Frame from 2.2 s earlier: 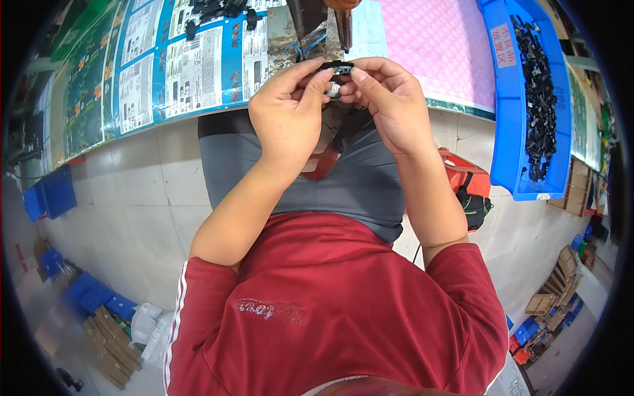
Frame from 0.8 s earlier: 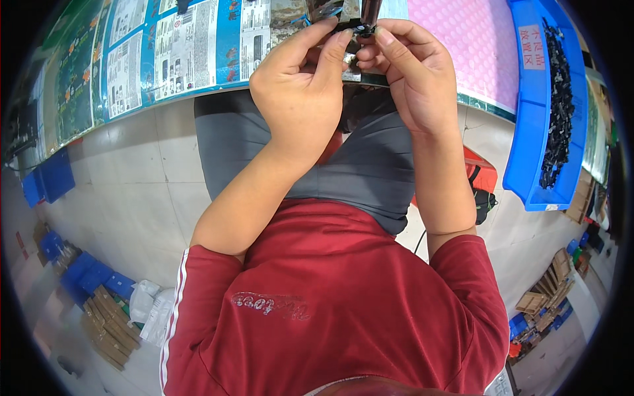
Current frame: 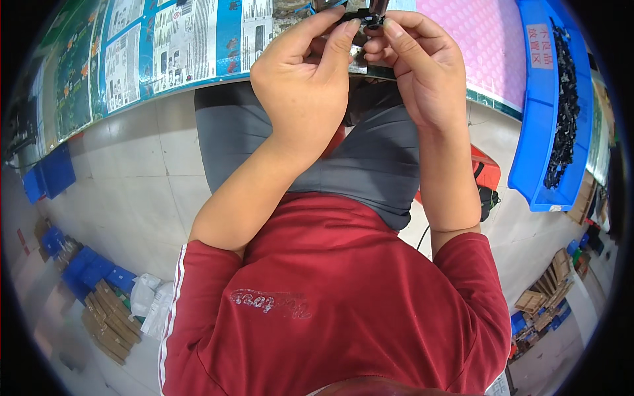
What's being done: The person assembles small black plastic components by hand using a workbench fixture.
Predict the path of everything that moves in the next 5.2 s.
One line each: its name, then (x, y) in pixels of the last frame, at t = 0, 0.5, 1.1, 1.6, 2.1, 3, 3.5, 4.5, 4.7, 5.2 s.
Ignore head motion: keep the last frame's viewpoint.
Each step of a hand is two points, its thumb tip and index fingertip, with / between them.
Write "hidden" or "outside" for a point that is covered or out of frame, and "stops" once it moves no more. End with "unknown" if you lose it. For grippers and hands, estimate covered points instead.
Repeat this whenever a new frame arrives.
small black plastic component: (363, 17) (342, 39) (338, 131) hidden hidden hidden hidden hidden hidden hidden
small black plastic component: outside outside outside outside outside (218, 36) (307, 158) (309, 158) (309, 160) (308, 164)
left hand: (356, 27)/(342, 11) (334, 49)/(324, 36) (323, 142)/(316, 126) (237, 89)/(234, 80) outside (242, 36)/(238, 26) (315, 164)/(315, 141) (305, 144)/(315, 137) (305, 152)/(313, 144) (308, 155)/(313, 146)
right hand: (398, 28)/(383, 18) (391, 63)/(383, 51) (356, 140)/(354, 118) (582, 111)/(562, 80) outside outside/(423, 1) (317, 156)/(319, 152) (330, 167)/(332, 159) (329, 162)/(332, 154) (333, 162)/(332, 166)

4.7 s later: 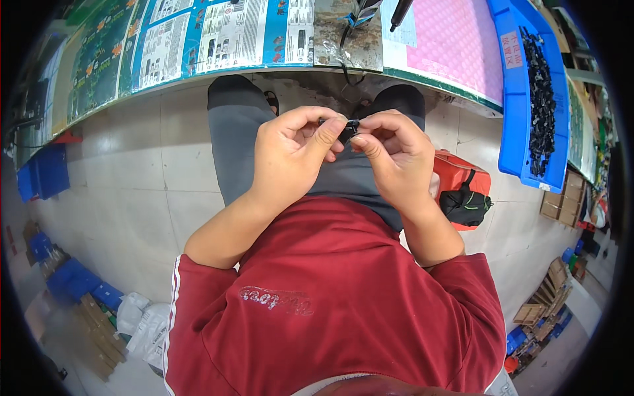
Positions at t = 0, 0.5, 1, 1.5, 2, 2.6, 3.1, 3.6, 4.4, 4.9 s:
small black plastic component: (347, 126) (345, 128) (358, 131) (358, 127) (364, 130) (371, 102) (380, 68) (388, 35) (387, 28) (387, 27)
left hand: (342, 122)/(345, 121) (344, 125)/(345, 122) (355, 131)/(355, 129) (357, 132)/(356, 129) (358, 132)/(360, 132) (362, 116)/(370, 109) (365, 81)/(365, 68) (373, 47)/(372, 37) (370, 44)/(367, 34) (369, 42)/(366, 33)
right hand: (357, 136)/(361, 128) (362, 135)/(364, 133) (371, 139)/(373, 136) (381, 144)/(370, 133) (382, 141)/(378, 133) (385, 102)/(375, 99) (392, 76)/(384, 75) (399, 43)/(391, 44) (402, 36)/(393, 37) (404, 36)/(395, 36)

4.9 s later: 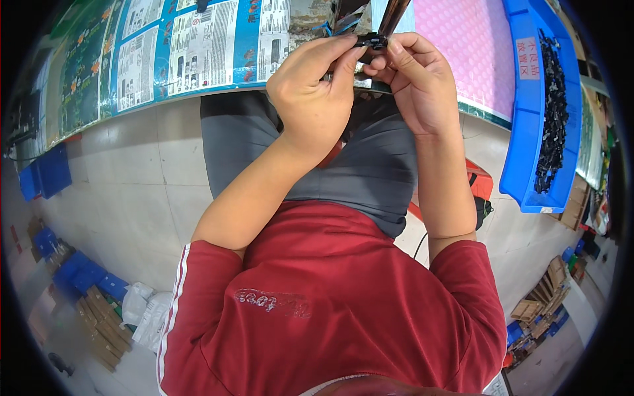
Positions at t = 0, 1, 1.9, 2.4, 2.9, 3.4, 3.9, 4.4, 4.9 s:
small black plastic component: (371, 42) (372, 39) (374, 39) (374, 39) (355, 69) (334, 180) (337, 188) (352, 166) (328, 292)
left hand: (356, 50)/(351, 41) (358, 50)/(354, 39) (360, 50)/(353, 39) (360, 48)/(355, 38) (342, 78)/(335, 69) (314, 184)/(302, 187) (318, 191)/(311, 192) (338, 172)/(336, 162) (296, 268)/(299, 285)
right hand: (399, 42)/(388, 42) (403, 41)/(390, 40) (404, 41)/(391, 39) (404, 41)/(390, 43) (392, 72)/(382, 68) (357, 207)/(360, 164) (359, 204)/(360, 173) (370, 165)/(366, 159) (335, 126)/(331, 125)

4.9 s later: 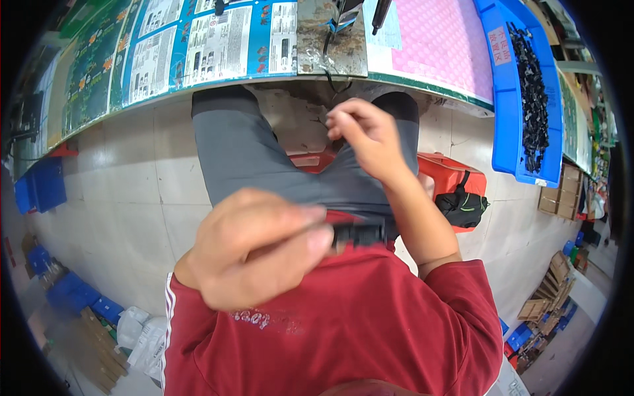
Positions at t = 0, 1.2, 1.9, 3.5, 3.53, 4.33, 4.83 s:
small black plastic component: (357, 235) (316, 128) (332, 140) hidden hidden hidden hidden
small black plastic component: (219, 6) hidden hidden (216, 6) (216, 6) (206, 38) (321, 129)
left hand: (320, 219)/(329, 221) (302, 136)/(298, 128) (309, 151)/(320, 139) (220, 12)/(212, 10) (220, 12)/(213, 9) (206, 44)/(204, 39) (313, 129)/(320, 119)
right hand: (338, 116)/(334, 117) (325, 140)/(325, 128) (333, 155)/(333, 142) outside outside (409, 3)/(417, 6) (332, 133)/(341, 125)

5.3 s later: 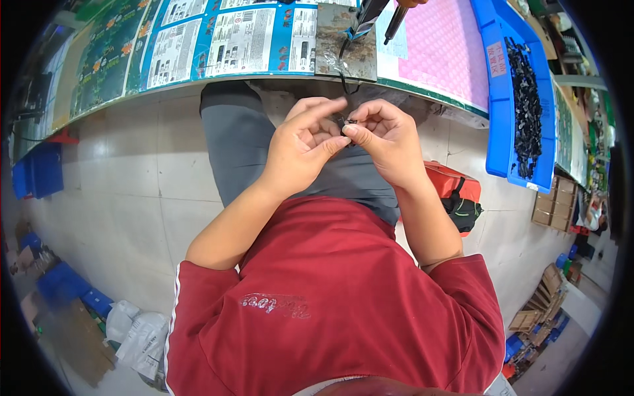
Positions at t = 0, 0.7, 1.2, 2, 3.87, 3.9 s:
small black plastic component: (346, 126) (353, 125) (349, 129) (363, 100) (376, 49) (376, 48)
left hand: (346, 138)/(347, 108) (345, 123)/(340, 113) (345, 137)/(341, 125) (359, 107)/(360, 100) (369, 54)/(365, 42) (369, 54)/(365, 42)
right hand: (351, 125)/(356, 116) (363, 138)/(366, 131) (361, 134)/(368, 127) (378, 97)/(374, 96) (395, 52)/(389, 49) (395, 52)/(389, 49)

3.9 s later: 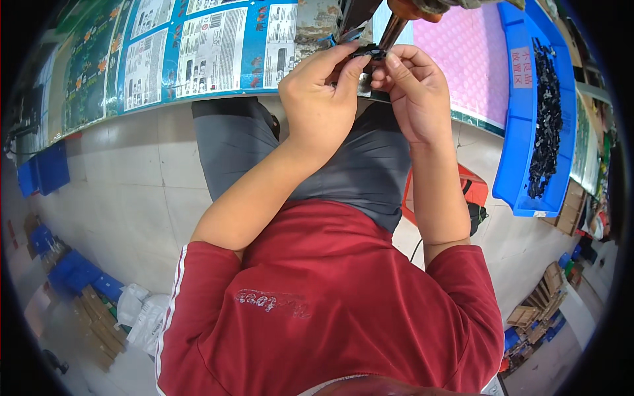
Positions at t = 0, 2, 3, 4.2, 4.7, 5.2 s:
small black plastic component: (369, 52) (370, 52) (347, 117) (366, 138) hidden hidden
left hand: (360, 61)/(355, 45) (364, 61)/(357, 42) (337, 127)/(331, 107) (331, 155)/(331, 134) (270, 15)/outside outside

